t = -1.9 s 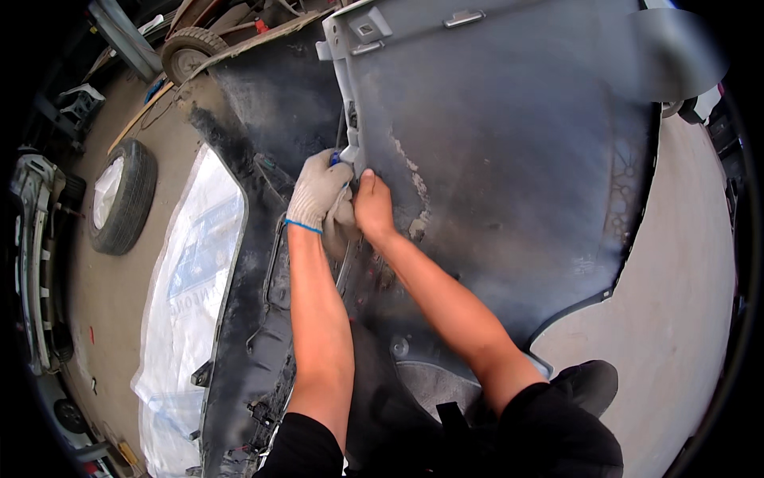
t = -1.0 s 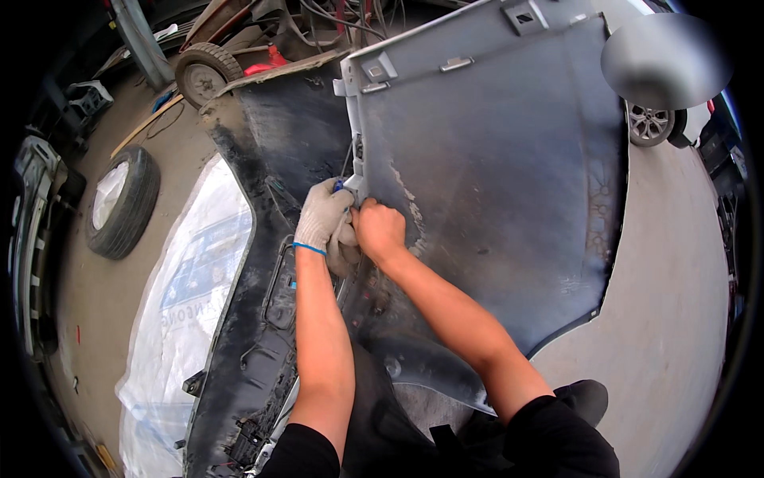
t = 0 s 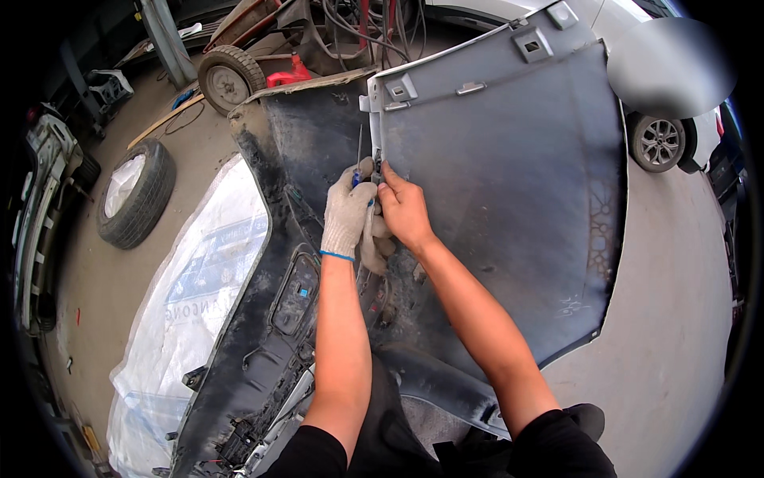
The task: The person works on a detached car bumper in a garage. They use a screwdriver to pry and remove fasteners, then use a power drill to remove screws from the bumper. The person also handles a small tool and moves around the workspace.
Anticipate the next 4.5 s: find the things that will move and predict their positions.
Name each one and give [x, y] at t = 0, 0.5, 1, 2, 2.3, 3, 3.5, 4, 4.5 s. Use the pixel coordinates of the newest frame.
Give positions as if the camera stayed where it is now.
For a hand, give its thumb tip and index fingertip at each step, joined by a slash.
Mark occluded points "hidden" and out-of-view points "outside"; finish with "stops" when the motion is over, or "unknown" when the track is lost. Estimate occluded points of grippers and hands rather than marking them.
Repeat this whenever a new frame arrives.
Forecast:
detached car bumper: [388, 281] [377, 286] [362, 298] [362, 289] [362, 290] [239, 451] stops
blue-handled screwdriver: [358, 166] [356, 166] [358, 160] [354, 163] [331, 171] [308, 180] outside hidden hidden
gray work glove with blue cuff: [376, 239] [370, 244] [371, 241] [373, 237] [379, 217] [393, 217] outside hidden hidden
left hand: [368, 186]/[369, 167] [368, 176]/[364, 163] [368, 169]/[356, 161] [366, 168]/[355, 158] [354, 157]/[360, 155] [344, 177]/[360, 175] outside unknown
right hand: [383, 184]/[385, 162] [378, 199]/[384, 168] [376, 201]/[379, 169] [384, 200]/[388, 171] [392, 210]/[391, 186] [409, 254]/[429, 231] outside unknown

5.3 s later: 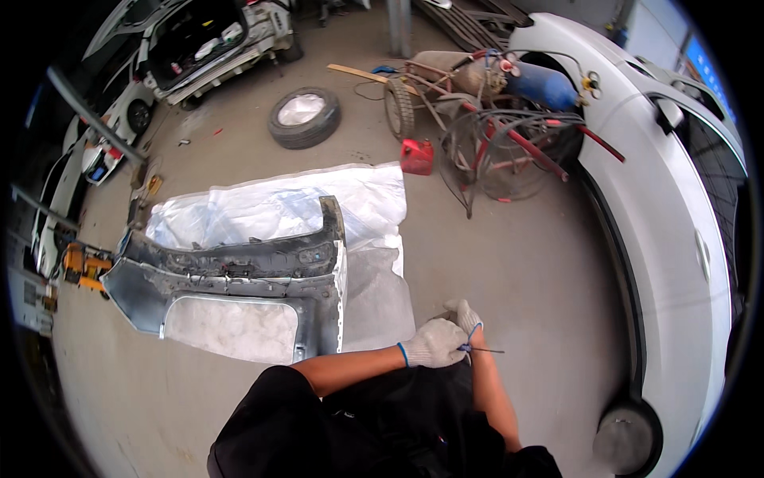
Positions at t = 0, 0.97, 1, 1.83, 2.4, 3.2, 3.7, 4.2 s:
blue-handled screwdriver: [475, 349] hidden hidden [282, 155] hidden hidden hidden hidden
left hand: [462, 346]/[452, 342] [327, 141]/[334, 156] [322, 145]/[330, 158] [285, 152]/[286, 156] [272, 153]/[273, 153] [196, 117]/[198, 116] [164, 120]/[164, 121] [159, 109]/[160, 110]
right hand: [449, 312]/[443, 305] [359, 132]/[363, 133] [355, 130]/[359, 131] [324, 164]/[322, 163] [267, 146]/[267, 148] [194, 106]/[190, 110] [186, 81]/[189, 80] [189, 72]/[192, 67]

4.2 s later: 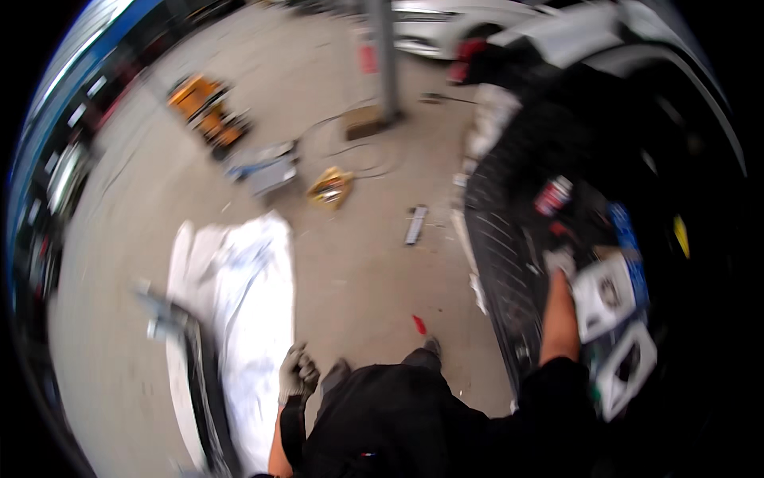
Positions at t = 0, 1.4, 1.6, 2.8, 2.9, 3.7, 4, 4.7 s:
detached car bumper: [197, 388] [197, 388] [197, 388] [197, 388] [197, 388] [197, 388] [200, 350] [193, 346]
blue-handled screwdriver: hidden [148, 241] [142, 236] [112, 289] [113, 291] [144, 306] [160, 298] hidden
black and red cordless drill: [561, 238] [163, 196] [155, 188] [93, 254] [93, 256] [119, 293] [134, 290] [139, 287]
left hand: [295, 351]/[302, 345] [157, 239]/[157, 231] [148, 231]/[149, 224] [112, 281]/[115, 282] [112, 283]/[116, 286] [142, 300]/[147, 301] [158, 295]/[161, 292] [164, 290]/[167, 287]
right hand: [545, 248]/[560, 248] [180, 202]/[176, 203] [171, 192]/[166, 198] [98, 249]/[102, 258] [98, 253]/[103, 261] [123, 294]/[129, 294] [138, 296]/[144, 292] [144, 291]/[149, 288]

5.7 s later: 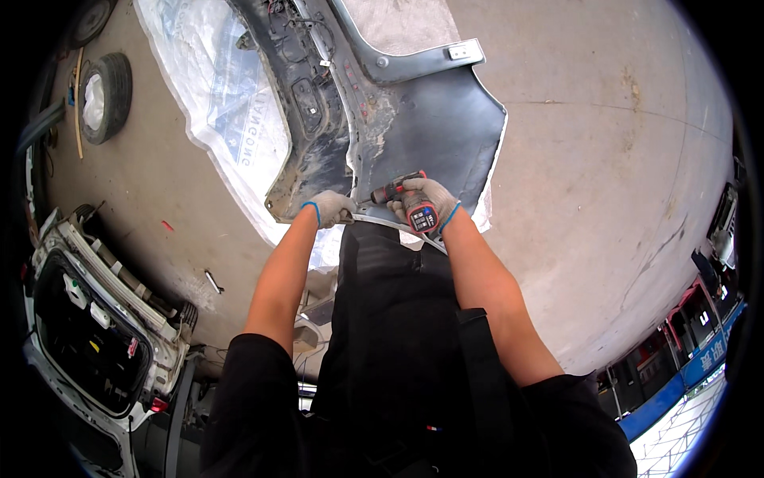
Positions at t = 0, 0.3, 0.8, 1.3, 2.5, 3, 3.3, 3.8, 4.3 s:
detached car bumper: [346, 78] [348, 77] [349, 78] [352, 79] [342, 71] outside stops
blue-handled screwdriver: hidden [344, 197] [343, 198] [342, 198] [319, 200] [375, 262] [579, 210] [603, 191] hidden
black and red cordless drill: [409, 198] [408, 199] [406, 197] [406, 199] [493, 142] [614, 217] [655, 223] [658, 138] [649, 139]
left hand: [350, 207]/[344, 213] [351, 212]/[347, 216] [350, 212]/[350, 216] [349, 213]/[347, 217] [330, 205]/[329, 207] [395, 260]/[387, 247] [587, 217]/[589, 200] [620, 196]/[616, 182] [565, 280]/[566, 283]
right hand: [403, 184]/[393, 198] [403, 184]/[394, 197] [403, 183]/[394, 196] [402, 183]/[395, 192] [492, 135]/[475, 135] [609, 229]/[606, 211] [647, 239]/[649, 218] [655, 154]/[653, 145] [652, 149]/[649, 145]

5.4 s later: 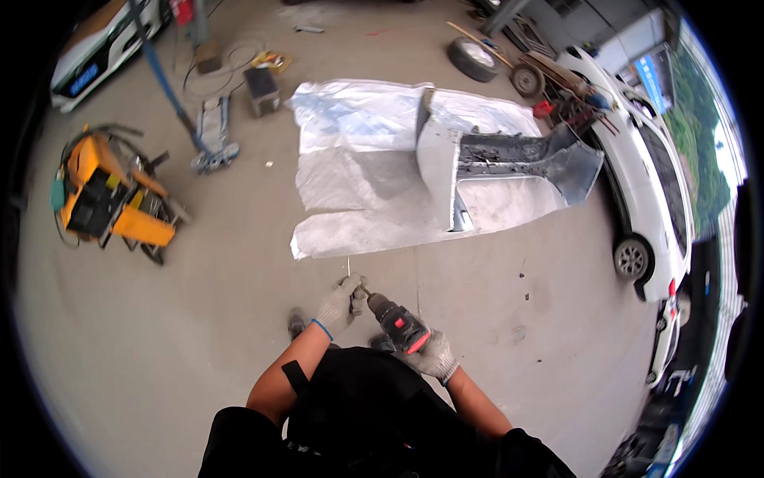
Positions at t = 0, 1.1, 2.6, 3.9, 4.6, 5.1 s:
detached car bumper: [501, 161] [501, 161] [501, 161] [570, 160] stops
blue-handled screwdriver: [350, 274] [598, 224] [576, 145] [572, 136] stops
black and red cordless drill: [401, 327] [599, 265] [582, 159] stops
left hand: [356, 276]/[363, 284] [599, 228]/[599, 233] [576, 149]/[577, 147] [573, 139]/[571, 138] stops
right hand: [394, 346]/[406, 313] [592, 266]/[594, 261] [583, 157]/[581, 156] stops

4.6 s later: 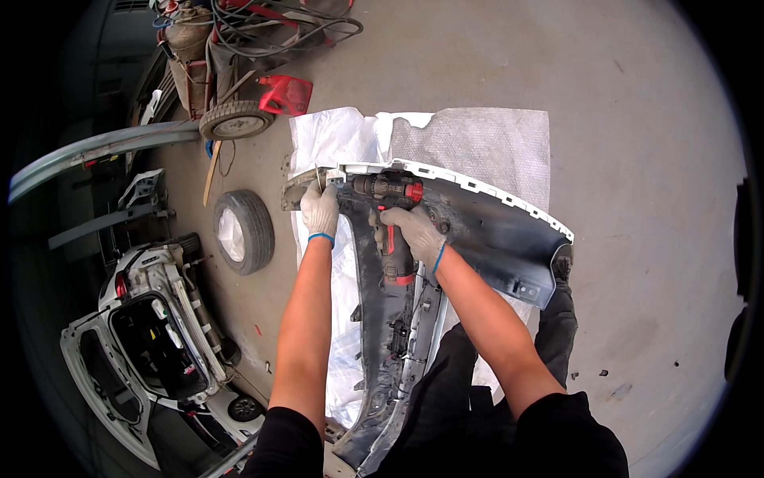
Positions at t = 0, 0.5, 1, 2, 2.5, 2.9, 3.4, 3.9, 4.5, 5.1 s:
blue-handled screwdriver: [320, 183] [321, 183] [320, 183] [323, 182] [381, 322] [491, 455] hidden hidden hidden hidden
black and red cordless drill: [392, 209] [391, 208] [391, 208] [402, 201] [513, 308] [615, 315] [640, 314] [575, 413] outside outside
left hand: [331, 187]/[331, 183] [334, 185]/[332, 181] [333, 186]/[331, 183] [335, 182]/[332, 183] [383, 325]/[383, 322] [498, 458]/[502, 455] [591, 458]/[594, 454] outside/[607, 477] outside outside
right hand: [384, 218]/[377, 213] [384, 215]/[378, 216] [383, 216]/[377, 215] [394, 218]/[393, 210] [508, 330]/[506, 311] [629, 335]/[625, 312] [640, 326]/[634, 321] [584, 418]/[584, 410] outside outside

